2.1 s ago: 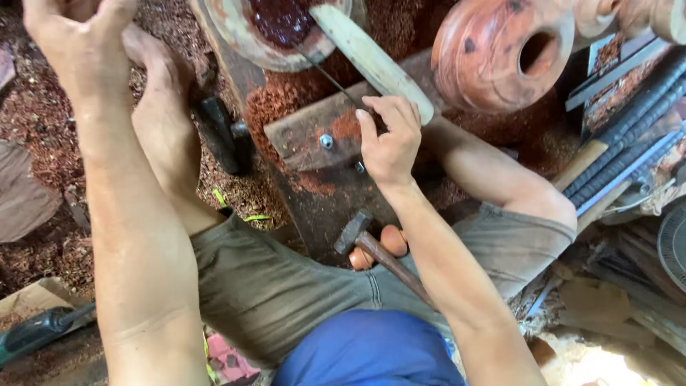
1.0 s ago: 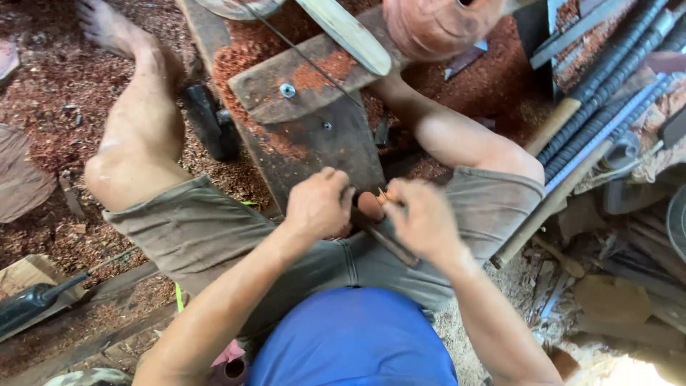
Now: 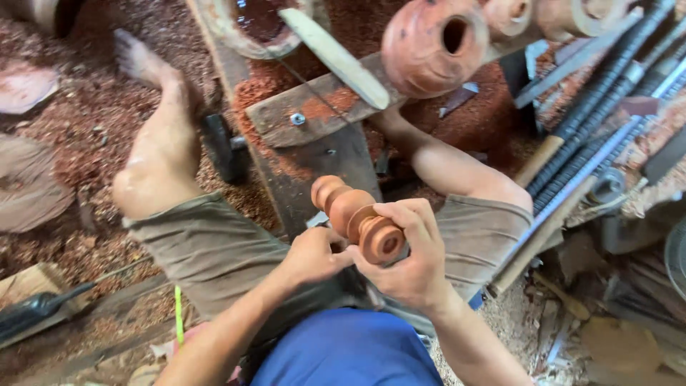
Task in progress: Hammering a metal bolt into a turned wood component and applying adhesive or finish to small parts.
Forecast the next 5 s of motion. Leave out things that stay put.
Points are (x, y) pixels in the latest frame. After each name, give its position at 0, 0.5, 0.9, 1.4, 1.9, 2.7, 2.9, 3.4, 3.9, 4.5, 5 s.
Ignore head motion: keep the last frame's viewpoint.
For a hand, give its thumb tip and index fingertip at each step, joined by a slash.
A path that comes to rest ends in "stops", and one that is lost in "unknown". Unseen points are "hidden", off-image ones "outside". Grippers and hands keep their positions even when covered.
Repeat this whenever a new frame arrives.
turned wooden spindle: (356, 214) (314, 218) (317, 200) (309, 202) (303, 201) (292, 199) (292, 199) (292, 199) (292, 199) (291, 206) (288, 203)
wooden-handled hammer: (322, 223) (342, 245) (342, 245) (342, 245) (342, 245) (342, 245) (342, 245) (342, 245) (342, 245) hidden hidden
silver hex nut: (298, 118) (298, 118) (298, 118) (307, 131) (291, 180) (293, 181) (278, 178) (256, 179) (235, 179) (241, 205) (283, 220)
short threaded metal stud: hidden hidden hidden (296, 136) (292, 149) (287, 168) (284, 150) (285, 114) stops
left hand: (353, 254)/(342, 253) (323, 227)/(307, 192) (322, 203)/(301, 176) (295, 227)/(274, 175) (296, 188)/(289, 172) (291, 184)/(284, 173) (277, 181)/(281, 176) (271, 146)/(261, 151) (224, 156)/(229, 153) (244, 207)/(230, 202) (289, 229)/(277, 217)
right hand: (355, 249)/(379, 209) (305, 243)/(309, 195) (294, 118)/(303, 102) (310, 120)/(314, 125) (291, 169)/(301, 147) (304, 176)/(303, 171) (303, 156)/(302, 147) (296, 120)/(299, 106) (350, 132)/(347, 127) (295, 232)/(288, 190) (286, 221)/(283, 183)

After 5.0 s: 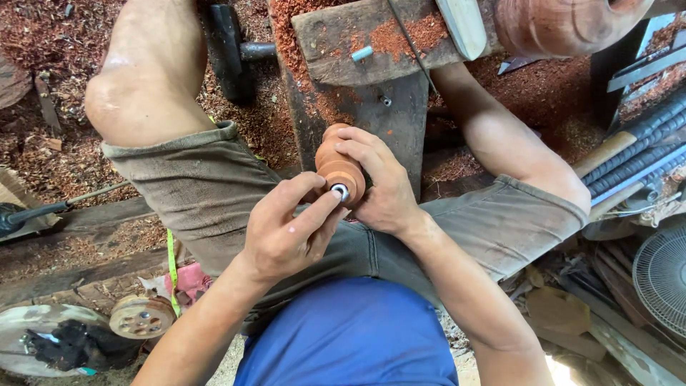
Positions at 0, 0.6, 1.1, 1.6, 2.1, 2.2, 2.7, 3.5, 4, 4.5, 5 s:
turned wooden spindle: (340, 169) (338, 167) (340, 167) (340, 164) (350, 180) (349, 174) (350, 184) (351, 185) (343, 177) (357, 184) (356, 186)
wooden-handled hammer: hidden hidden hidden hidden hidden hidden (399, 206) (414, 266) (397, 223) (426, 240) (412, 217)
silver hex nut: (339, 193) (336, 192) (341, 192) (346, 191) (353, 201) (351, 199) (356, 200) (360, 199) (364, 197) stops
left hand: (343, 205)/(339, 191) (339, 202)/(339, 197) (341, 202)/(334, 191) (346, 199)/(343, 186) (378, 220)/(357, 168) (376, 210)/(361, 161) (379, 204)/(363, 165) (379, 202)/(361, 166) (373, 202)/(361, 166) (376, 210)/(367, 164) (377, 205)/(367, 166)
right hand: (329, 188)/(339, 145) (327, 190)/(338, 145) (325, 191)/(342, 145) (328, 195)/(343, 148) (341, 192)/(350, 151) (349, 196)/(365, 146) (394, 232)/(404, 207) (402, 275)/(423, 241) (412, 253)/(412, 215) (407, 256)/(426, 222) (420, 242)/(431, 209)

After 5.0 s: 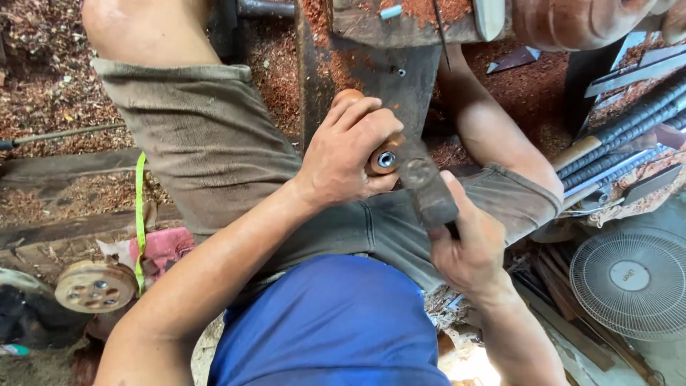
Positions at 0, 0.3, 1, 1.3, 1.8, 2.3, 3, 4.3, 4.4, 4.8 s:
turned wooden spindle: (377, 148) (378, 148) (381, 149) (382, 146) (398, 129) (431, 193) (401, 152) (386, 151) (390, 150) (392, 148)
wooden-handled hammer: (426, 188) (425, 188) (455, 198) (411, 195) (507, 214) (442, 222) (480, 226) (432, 193) (445, 194) (433, 189)
silver hex nut: (386, 160) (387, 158) (387, 161) (393, 150) (404, 129) (443, 186) (405, 162) (392, 162) (397, 161) (399, 160)
left hand: (391, 173)/(395, 125) (389, 169)/(396, 125) (398, 172)/(399, 121) (397, 172)/(398, 122) (423, 165)/(412, 98) (463, 242)/(457, 170) (401, 175)/(425, 134) (401, 172)/(414, 137) (396, 174)/(412, 135) (404, 171)/(418, 135)
right hand: (434, 211)/(453, 175) (437, 213)/(452, 176) (438, 224)/(466, 184) (431, 225)/(443, 188) (496, 242)/(493, 210) (425, 217)/(422, 199) (452, 255)/(470, 230) (425, 223)/(456, 183) (428, 228)/(460, 189) (431, 223)/(461, 182)

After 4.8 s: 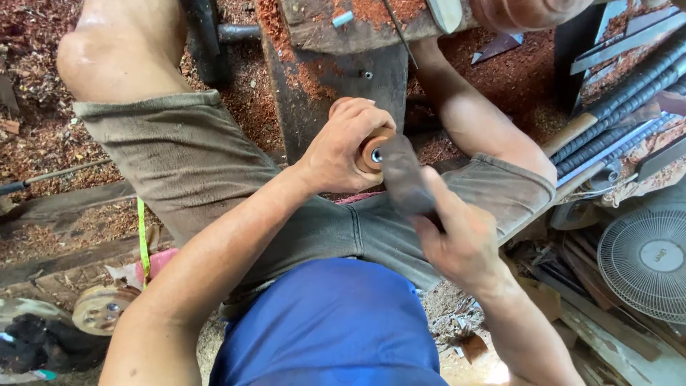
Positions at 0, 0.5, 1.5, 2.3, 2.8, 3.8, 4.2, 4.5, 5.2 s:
turned wooden spindle: (369, 145) (372, 162) outside outside outside outside outside stops
wooden-handled hammer: (405, 179) (434, 180) (390, 207) stops
silver hex nut: (377, 155) (377, 155) outside outside outside outside outside stops
thin metal applicator rod: (401, 33) (401, 33) outside outside outside outside outside outside outside
left hand: (385, 166)/(390, 129) (397, 200)/(397, 133) outside outside outside outside outside stops
right hand: (414, 213)/(434, 169) (429, 182)/(432, 159) outside outside outside outside outside outside outside

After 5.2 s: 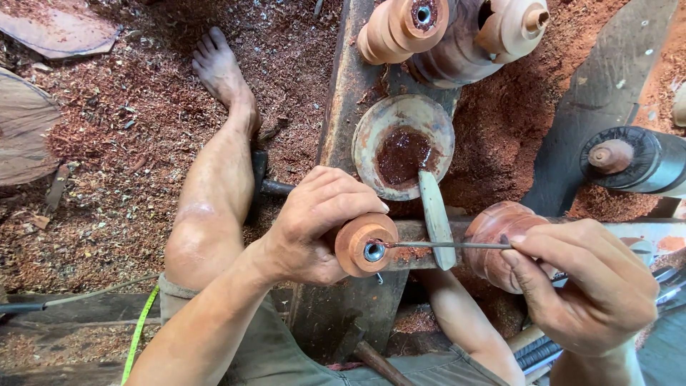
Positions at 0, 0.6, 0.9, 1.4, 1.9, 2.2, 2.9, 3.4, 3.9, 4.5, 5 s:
turned wooden spindle: (361, 241) (360, 241) (359, 240) (356, 232) (356, 229) (354, 226) (348, 223) (339, 220) (337, 219) (338, 218) (342, 216)
silver hex nut: (374, 251) (373, 250) (372, 249) (369, 241) (370, 238) (367, 236) (363, 234) (361, 243) (359, 241) stops
thin metal applicator rod: (477, 246) (472, 246) (474, 246) (462, 250) (448, 261) (439, 263) (435, 274) (410, 293) (406, 292) (402, 300) (407, 300)
left hand: (378, 250)/(381, 209) (377, 249)/(381, 210) (379, 246)/(379, 209) (380, 239)/(367, 193) (383, 239)/(366, 190) (388, 239)/(361, 190) (385, 227)/(349, 189) (386, 232)/(340, 200) (382, 228)/(337, 198) (386, 231)/(337, 197) (388, 231)/(340, 195)
right hand: (508, 241)/(528, 235) (505, 244)/(523, 237) (509, 243)/(526, 239) (487, 253)/(506, 246) (463, 269)/(479, 266) (461, 277)/(471, 269) (450, 292)/(468, 290) (433, 317)/(440, 306) (432, 321)/(436, 308) (428, 325)/(430, 312) (438, 330)/(438, 317)

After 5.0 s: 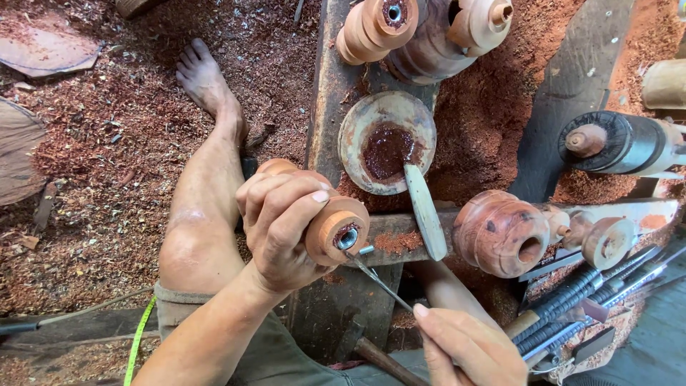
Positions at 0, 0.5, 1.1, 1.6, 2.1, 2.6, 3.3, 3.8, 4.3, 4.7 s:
turned wooden spindle: (325, 219) (305, 222) (322, 207) (334, 204) (354, 237) (348, 241) stops
silver hex nut: (346, 238) (309, 231) (326, 211) (345, 207) (368, 245) (365, 251) (369, 262) (370, 269) stops
thin metal applicator rod: (397, 297) (496, 211) (476, 154) (476, 175) (450, 269) (449, 269) (471, 282) (473, 287) stops
left hand: (371, 231)/(320, 199) (342, 218)/(289, 192) (343, 216)/(323, 167) (359, 199)/(343, 164) (386, 232)/(359, 196) (381, 238)/(354, 203) (385, 255)/(360, 212) (387, 263)/(363, 217) (387, 262)/(364, 220) (386, 264)/(367, 221)
right hand: (428, 324)/(427, 311) (524, 232)/(518, 224) (479, 154)/(477, 151) (496, 185)/(499, 176) (478, 267)/(487, 259) (477, 271)/(483, 261) (510, 285)/(521, 269) (517, 292)/(521, 273) (519, 297)/(519, 276) (524, 299)/(526, 277)

